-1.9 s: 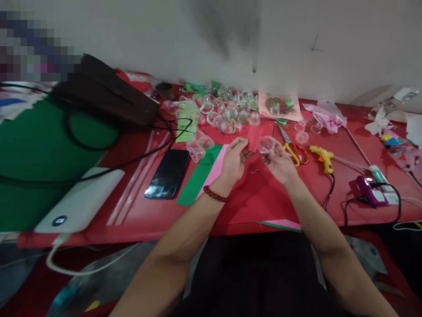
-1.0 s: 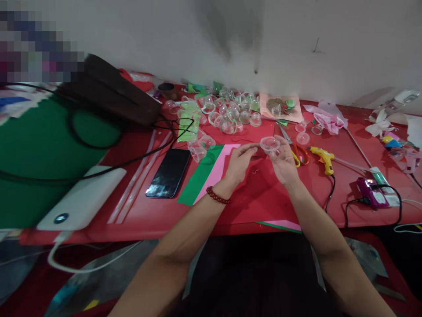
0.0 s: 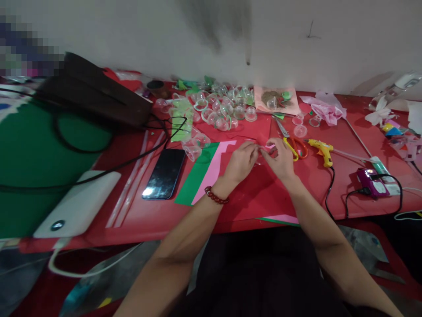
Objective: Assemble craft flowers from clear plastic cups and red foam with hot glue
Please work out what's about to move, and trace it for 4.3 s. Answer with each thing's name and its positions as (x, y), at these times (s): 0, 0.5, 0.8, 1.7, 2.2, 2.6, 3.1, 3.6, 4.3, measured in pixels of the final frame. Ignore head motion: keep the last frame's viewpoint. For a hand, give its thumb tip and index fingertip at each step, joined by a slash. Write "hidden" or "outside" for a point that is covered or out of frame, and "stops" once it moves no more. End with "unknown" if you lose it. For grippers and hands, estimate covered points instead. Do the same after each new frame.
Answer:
clear plastic cup: (263, 153) (263, 157) (263, 157) (261, 155) (258, 155) (255, 153) (254, 153) (251, 148) (255, 153)
left hand: (257, 150)/(262, 154) (259, 151)/(263, 158) (260, 152)/(265, 156) (260, 151)/(263, 151) (255, 146)/(260, 151) (250, 143)/(256, 145) (251, 143)/(257, 147) (245, 140)/(251, 141) (256, 146)/(261, 149)
right hand: (262, 151)/(262, 149) (262, 147)/(262, 155) (265, 146)/(265, 154) (261, 149)/(261, 155) (260, 147)/(261, 153) (263, 142)/(265, 154) (258, 148)/(261, 157) (260, 147)/(268, 153) (259, 147)/(264, 156)

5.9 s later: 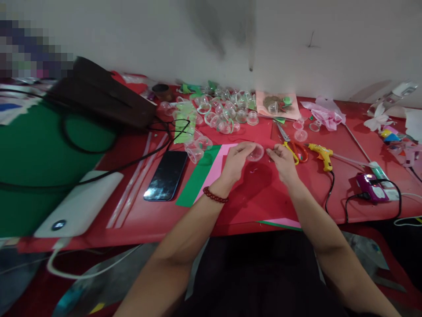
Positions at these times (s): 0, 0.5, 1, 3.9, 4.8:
clear plastic cup: (256, 152) (251, 162) (244, 166) stops
yellow hot glue gun: (323, 153) (323, 153) (323, 153) (323, 153) (286, 178)
scissors with yellow and red handles: (289, 144) (289, 144) (289, 144) (342, 136) (344, 148)
left hand: (254, 144)/(257, 148) (251, 156)/(254, 156) (256, 147)/(248, 150) unknown
right hand: (263, 148)/(270, 152) (278, 146)/(278, 143) (268, 150)/(265, 147) (338, 142)/(339, 147) (285, 186)/(292, 185)

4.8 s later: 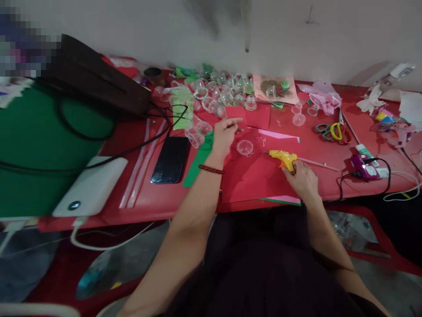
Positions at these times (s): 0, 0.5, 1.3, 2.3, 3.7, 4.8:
clear plastic cup: (245, 148) (245, 148) (257, 133) (252, 119) (251, 121) (253, 124)
yellow hot glue gun: (285, 158) (299, 145) (280, 119) (293, 116) (279, 119) (279, 121)
left hand: (236, 124)/(241, 120) (240, 158)/(247, 133) (262, 146)/(258, 131) (251, 128)/(250, 121) (245, 127)/(245, 118) (247, 128)/(247, 121)
right hand: (284, 168)/(290, 167) (291, 157)/(294, 158) (262, 132)/(268, 134) (277, 128)/(279, 133) (276, 125)/(269, 137) (274, 127)/(273, 141)

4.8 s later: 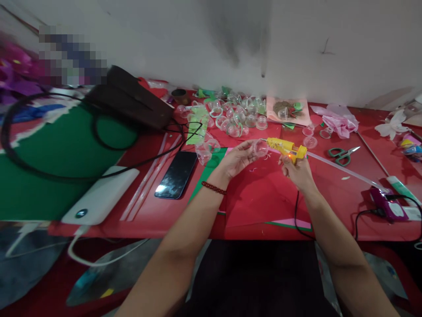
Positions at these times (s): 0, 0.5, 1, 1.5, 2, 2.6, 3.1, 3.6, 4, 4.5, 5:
clear plastic cup: (260, 148) (260, 147) (257, 145) (254, 144) (252, 141) (251, 138) (251, 138) (251, 138) (251, 138) (252, 138) (255, 142)
yellow hot glue gun: (287, 150) (287, 150) (288, 148) (287, 149) (285, 150) (283, 152) (281, 153) (283, 151) (283, 151) (279, 155) (280, 155)
left hand: (255, 149)/(256, 142) (255, 148)/(256, 141) (252, 145)/(255, 140) (248, 142)/(250, 138) (244, 140)/(248, 137) (246, 138)/(247, 135) (245, 137)/(243, 136) (246, 137)/(245, 135) (246, 137)/(244, 135) (247, 138)/(246, 136) (252, 140)/(249, 141)
right hand: (282, 153)/(281, 164) (281, 151)/(282, 164) (281, 151)/(284, 164) (280, 151)/(283, 165) (278, 152)/(283, 165) (275, 155)/(282, 168) (272, 158)/(281, 171) (276, 157)/(283, 169) (275, 156)/(282, 168) (270, 160)/(275, 169) (270, 160)/(276, 170)

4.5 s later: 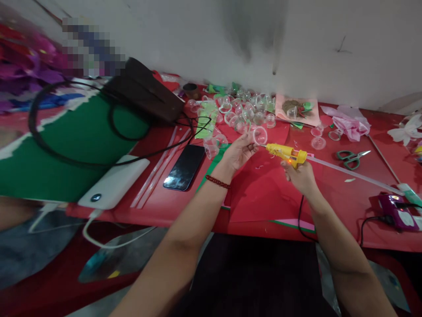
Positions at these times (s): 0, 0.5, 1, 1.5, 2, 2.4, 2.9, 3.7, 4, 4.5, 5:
clear plastic cup: (260, 136) (262, 140) (265, 143) (268, 146) (268, 147) (266, 146) (264, 143) (266, 145) stops
yellow hot glue gun: (287, 154) (288, 155) (291, 151) (294, 149) (294, 149) (292, 151) (288, 153) (290, 153) stops
left hand: (255, 136)/(254, 133) (260, 138)/(257, 138) (264, 141)/(261, 140) (266, 145)/(261, 144) (266, 145)/(263, 143) (265, 144)/(261, 143) (263, 142)/(261, 140) (263, 143)/(262, 142) stops
right hand: (278, 158)/(282, 168) (277, 159)/(283, 169) (283, 155)/(289, 169) (287, 151)/(290, 167) (286, 152)/(289, 166) (283, 154)/(286, 167) (279, 157)/(285, 171) (280, 155)/(282, 164) (286, 153)/(287, 165) (282, 155)/(285, 167) (282, 154)/(285, 167)

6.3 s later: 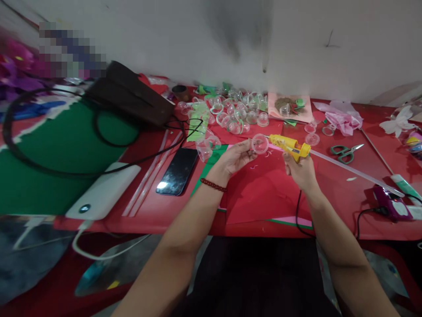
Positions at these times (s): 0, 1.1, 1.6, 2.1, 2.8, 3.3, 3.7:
clear plastic cup: (260, 144) (261, 145) (259, 144) (257, 141) (252, 137) stops
yellow hot glue gun: (290, 146) (290, 147) (290, 146) (292, 145) (288, 147) (281, 153) (280, 152)
left hand: (254, 143)/(254, 141) (257, 143)/(257, 143) (254, 142)/(254, 142) (251, 140)/(251, 140) (247, 137)/(249, 136) (249, 136)/(247, 129) (251, 137)/(247, 128)
right hand: (282, 149)/(287, 163) (279, 150)/(285, 165) (281, 149)/(287, 166) (284, 147)/(289, 165) (279, 150)/(287, 168) (274, 157)/(279, 170) (270, 157)/(278, 169)

